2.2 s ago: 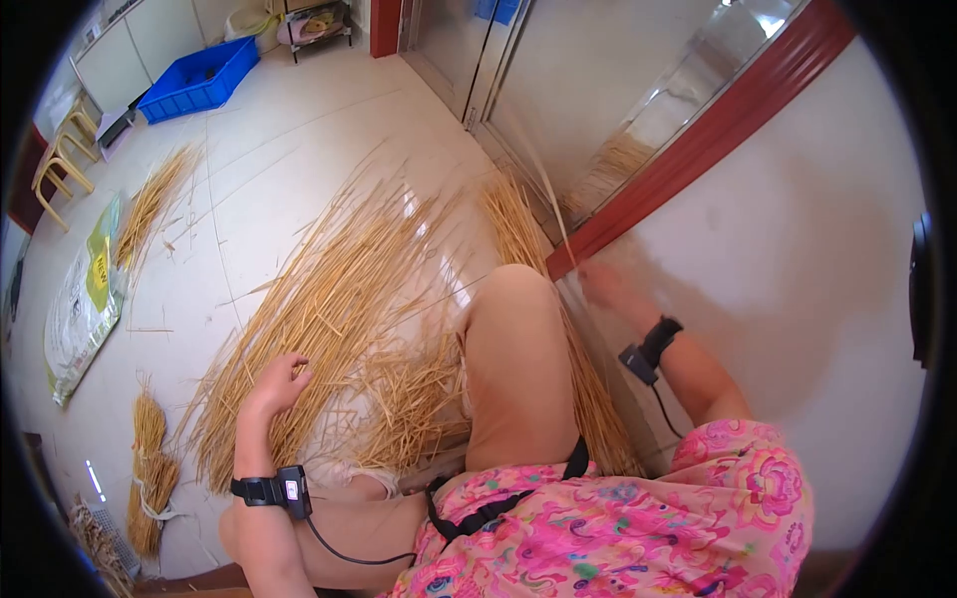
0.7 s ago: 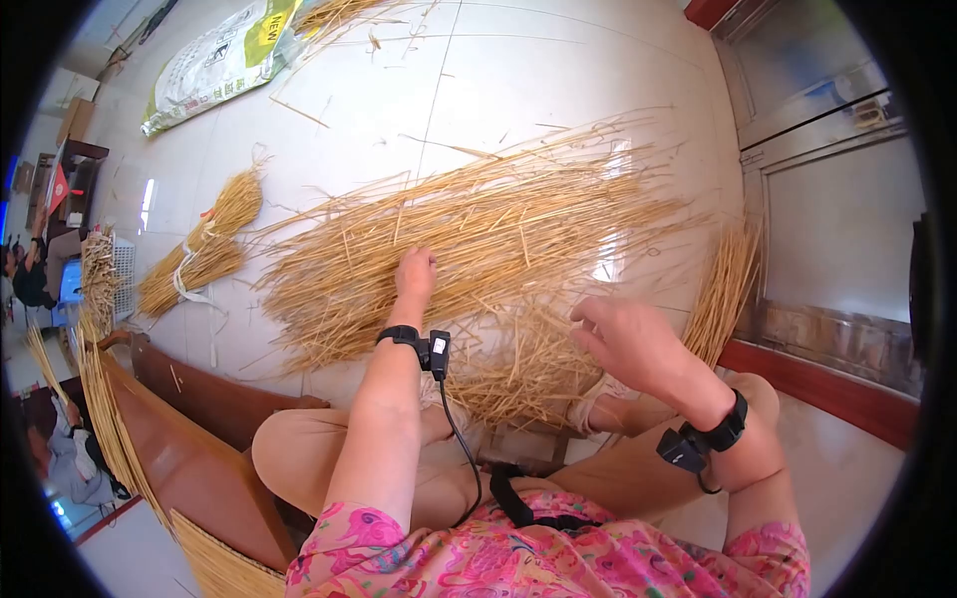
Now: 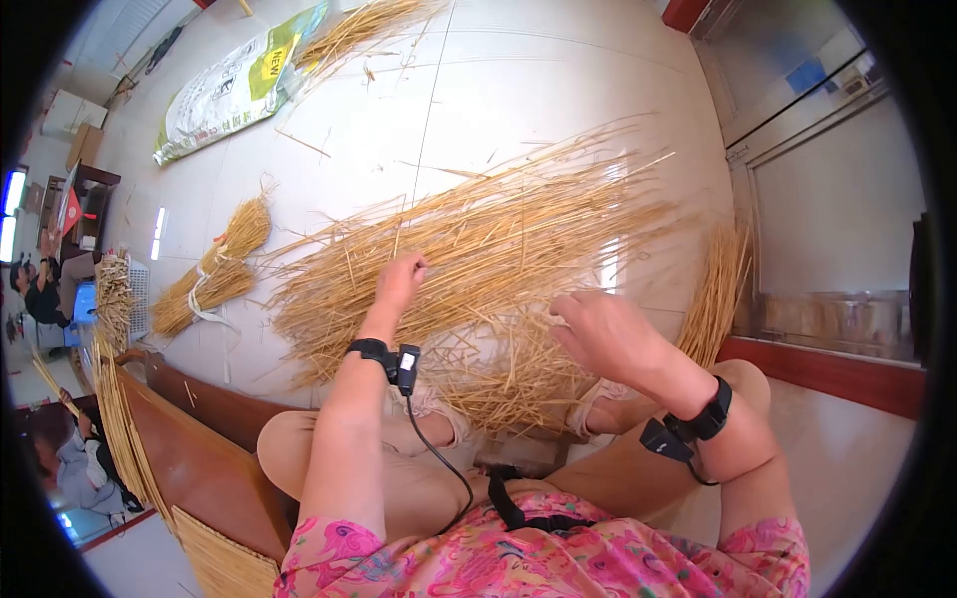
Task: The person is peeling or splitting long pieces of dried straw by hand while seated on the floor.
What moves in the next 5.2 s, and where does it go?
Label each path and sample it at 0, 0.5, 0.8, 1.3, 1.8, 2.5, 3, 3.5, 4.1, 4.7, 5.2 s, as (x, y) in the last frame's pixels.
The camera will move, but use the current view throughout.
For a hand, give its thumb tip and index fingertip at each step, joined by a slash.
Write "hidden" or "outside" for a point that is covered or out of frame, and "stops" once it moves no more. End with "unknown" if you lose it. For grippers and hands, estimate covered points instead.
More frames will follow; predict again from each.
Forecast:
long dried straw stalk: (516, 221) (609, 177) (708, 214) (696, 184) (690, 200) (708, 193) (708, 198) (715, 202) (747, 193) (696, 150) (739, 170)
left hand: (423, 271)/(422, 267) (441, 264)/(445, 250) (514, 298)/(520, 286) (524, 318)/(534, 317) (521, 315)/(532, 313) (525, 328)/(531, 321) (507, 294)/(510, 297) (522, 314)/(526, 315) (490, 341)/(488, 336) (542, 299)/(544, 297) (497, 266)/(506, 256)
right hand: (558, 329)/(572, 318) (529, 315)/(521, 298) (562, 282)/(550, 280) (674, 193)/(656, 209) (699, 186)/(679, 199) (721, 177)/(702, 193) (720, 176)/(707, 195) (730, 177)/(715, 198) (751, 174)/(736, 196) (607, 240)/(601, 255) (684, 199)/(664, 195)

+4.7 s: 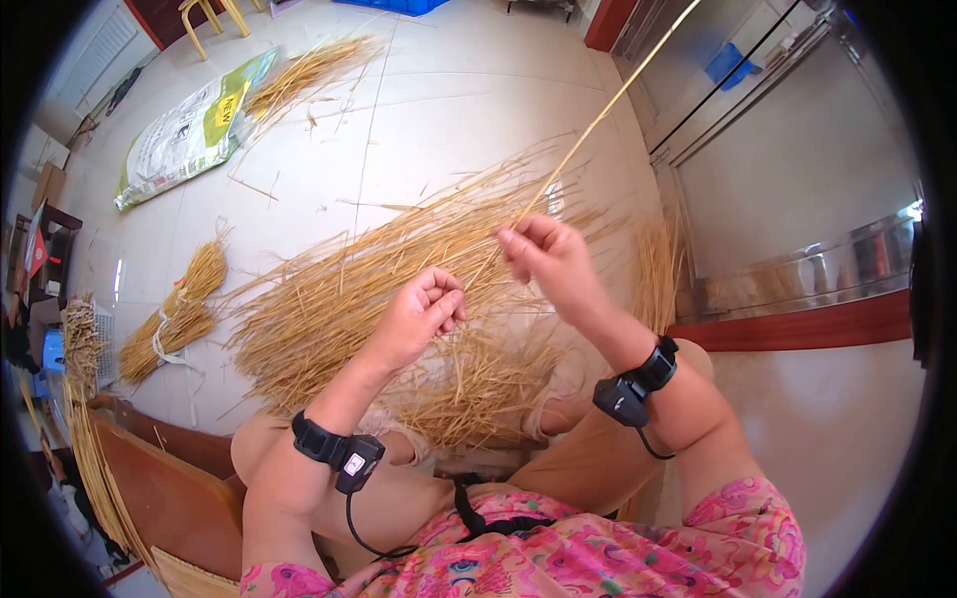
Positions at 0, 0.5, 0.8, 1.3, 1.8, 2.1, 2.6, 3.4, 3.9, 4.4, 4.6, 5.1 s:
long dried straw stalk: (577, 147) (615, 154) (607, 163) (600, 185) (644, 164) (607, 174) (590, 183) (575, 224) (545, 224) (553, 206) (562, 199) (579, 191)
left hand: (459, 295)/(462, 294) (418, 272)/(426, 263) (424, 274)/(431, 269) (381, 247)/(391, 251) (447, 338)/(449, 316) (455, 295)/(440, 267) (424, 282)/(427, 271) (413, 256)/(417, 260) (306, 234)/(312, 240) (341, 227)/(353, 230) (406, 250)/(429, 252) (418, 277)/(431, 272)
right hand: (504, 234)/(503, 248) (563, 186)/(546, 187) (545, 198)/(536, 203) (547, 206)/(539, 211) (563, 193)/(559, 195) (480, 270)/(475, 268) (572, 187)/(557, 196) (508, 242)/(496, 250) (539, 219)/(526, 228) (565, 195)/(550, 205) (575, 186)/(557, 195) (543, 204)/(534, 206)

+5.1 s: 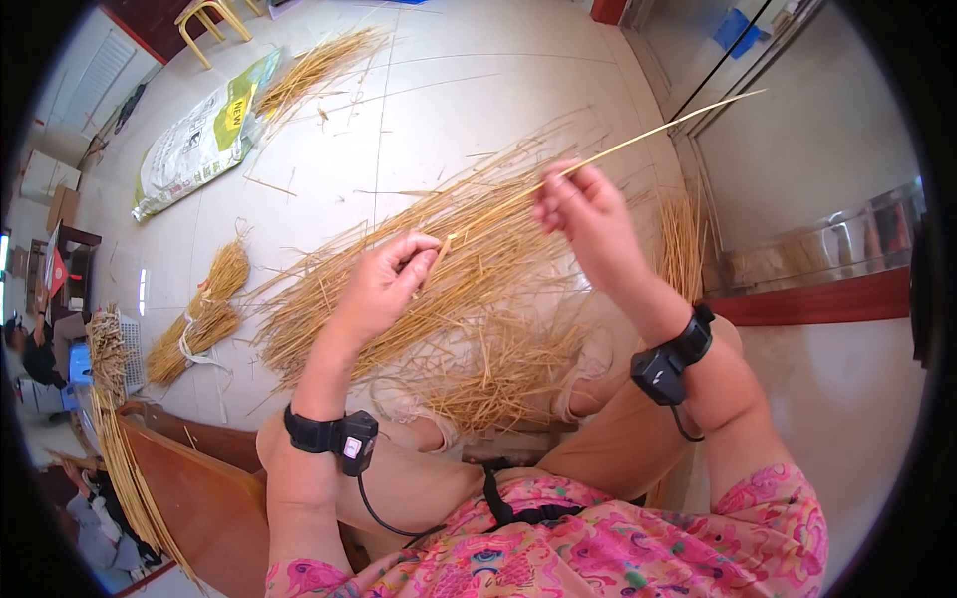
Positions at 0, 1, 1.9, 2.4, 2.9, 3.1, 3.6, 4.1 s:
long dried straw stalk: (591, 160) (645, 174) (596, 172) (525, 231) (497, 238) (495, 243) (526, 192) (606, 162)
left hand: (431, 259)/(445, 253) (392, 252)/(393, 247) (353, 293)/(352, 259) (456, 272)/(453, 260) (465, 262)/(470, 255) (464, 252)/(469, 255) (362, 231)/(372, 239) (422, 277)/(422, 249)
right hand: (554, 176)/(546, 179) (528, 216)/(526, 222) (576, 171)/(567, 180) (507, 238)/(504, 231) (509, 239)/(496, 240) (503, 242)/(491, 247) (595, 163)/(575, 172) (691, 111)/(670, 120)

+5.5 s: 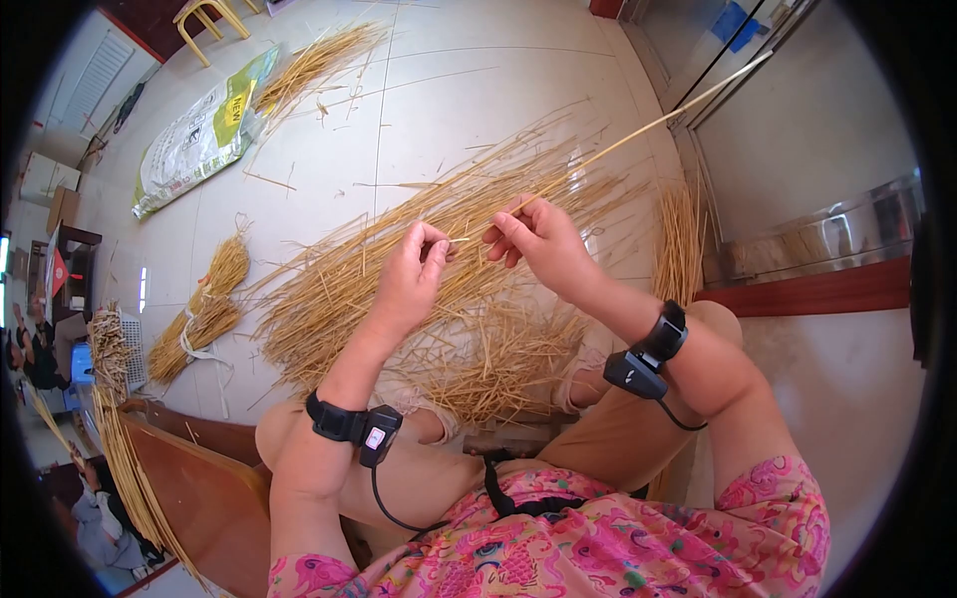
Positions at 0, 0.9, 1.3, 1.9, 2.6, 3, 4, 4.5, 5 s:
long dried straw stalk: (615, 147) (855, 194) (706, 273) hidden hidden hidden hidden hidden hidden
large loose pile of long straw: (419, 253) (419, 253) (419, 253) (419, 253) (419, 253) (416, 249) (398, 235) stops
left hand: (444, 244)/(444, 246) (451, 357)/(454, 334) (447, 340)/(446, 325) (420, 336)/(419, 329) (429, 329)/(430, 341) (420, 306)/(426, 307) (485, 325)/(477, 303) (426, 298)/(424, 297) (374, 310)/(375, 309)
right hand: (500, 216)/(497, 225) (847, 189)/(845, 182) (705, 363)/(705, 365) (767, 275)/(760, 280) (498, 225)/(498, 227) (507, 226)/(510, 228) (509, 229)/(512, 227) (518, 216)/(521, 216) (507, 214)/(511, 215)

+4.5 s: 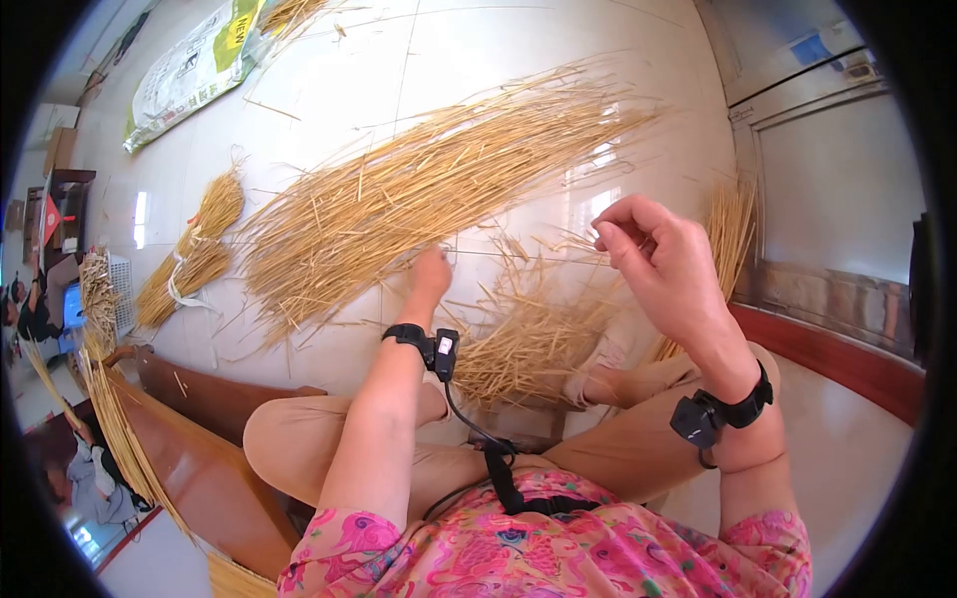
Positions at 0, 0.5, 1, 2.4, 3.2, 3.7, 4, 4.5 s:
long dried straw stalk: hidden hidden hidden (750, 131) (708, 143) (707, 160) (710, 162) (717, 158)
left hand: (442, 259)/(440, 258) (382, 268)/(383, 266) (371, 220)/(368, 214) (514, 283)/(506, 230) (526, 274)/(531, 269) (471, 226)/(484, 234) (464, 231)/(484, 242) (509, 281)/(506, 273)
right hand: (609, 229)/(609, 228) (593, 223)/(595, 221) (582, 213)/(585, 212) (589, 221)/(578, 230) (561, 251)/(558, 253) (574, 235)/(569, 241) (625, 196)/(617, 204) (687, 158)/(671, 167)

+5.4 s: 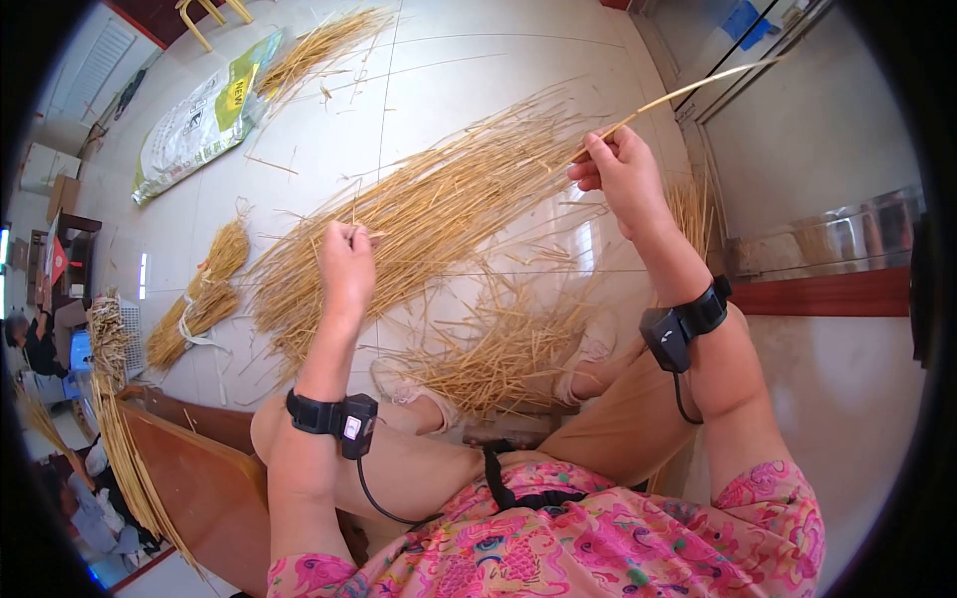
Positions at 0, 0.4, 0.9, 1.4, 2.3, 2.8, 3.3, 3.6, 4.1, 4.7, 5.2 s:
long dried straw stalk: (606, 135) (553, 141) (558, 138) (546, 150) (622, 109) (594, 148) (595, 145) (603, 143) (607, 163) (558, 225) (581, 148)
left hand: (363, 225)/(359, 235) (490, 299)/(494, 289) (471, 251)/(482, 257) (452, 276)/(448, 286) (388, 266)/(390, 260) (444, 239)/(443, 224) (440, 241)/(441, 230) (443, 244)/(445, 240) (459, 245)/(463, 240) (424, 234)/(425, 245) (404, 264)/(403, 264)
right hand: (588, 137)/(584, 146) (522, 198)/(523, 208) (497, 224)/(497, 228) (507, 215)/(505, 215) (603, 111)/(590, 122) (535, 168)/(522, 182) (536, 166)/(534, 174) (510, 197)/(510, 200) (477, 241)/(476, 242) (475, 249)/(474, 248) (501, 229)/(499, 229)

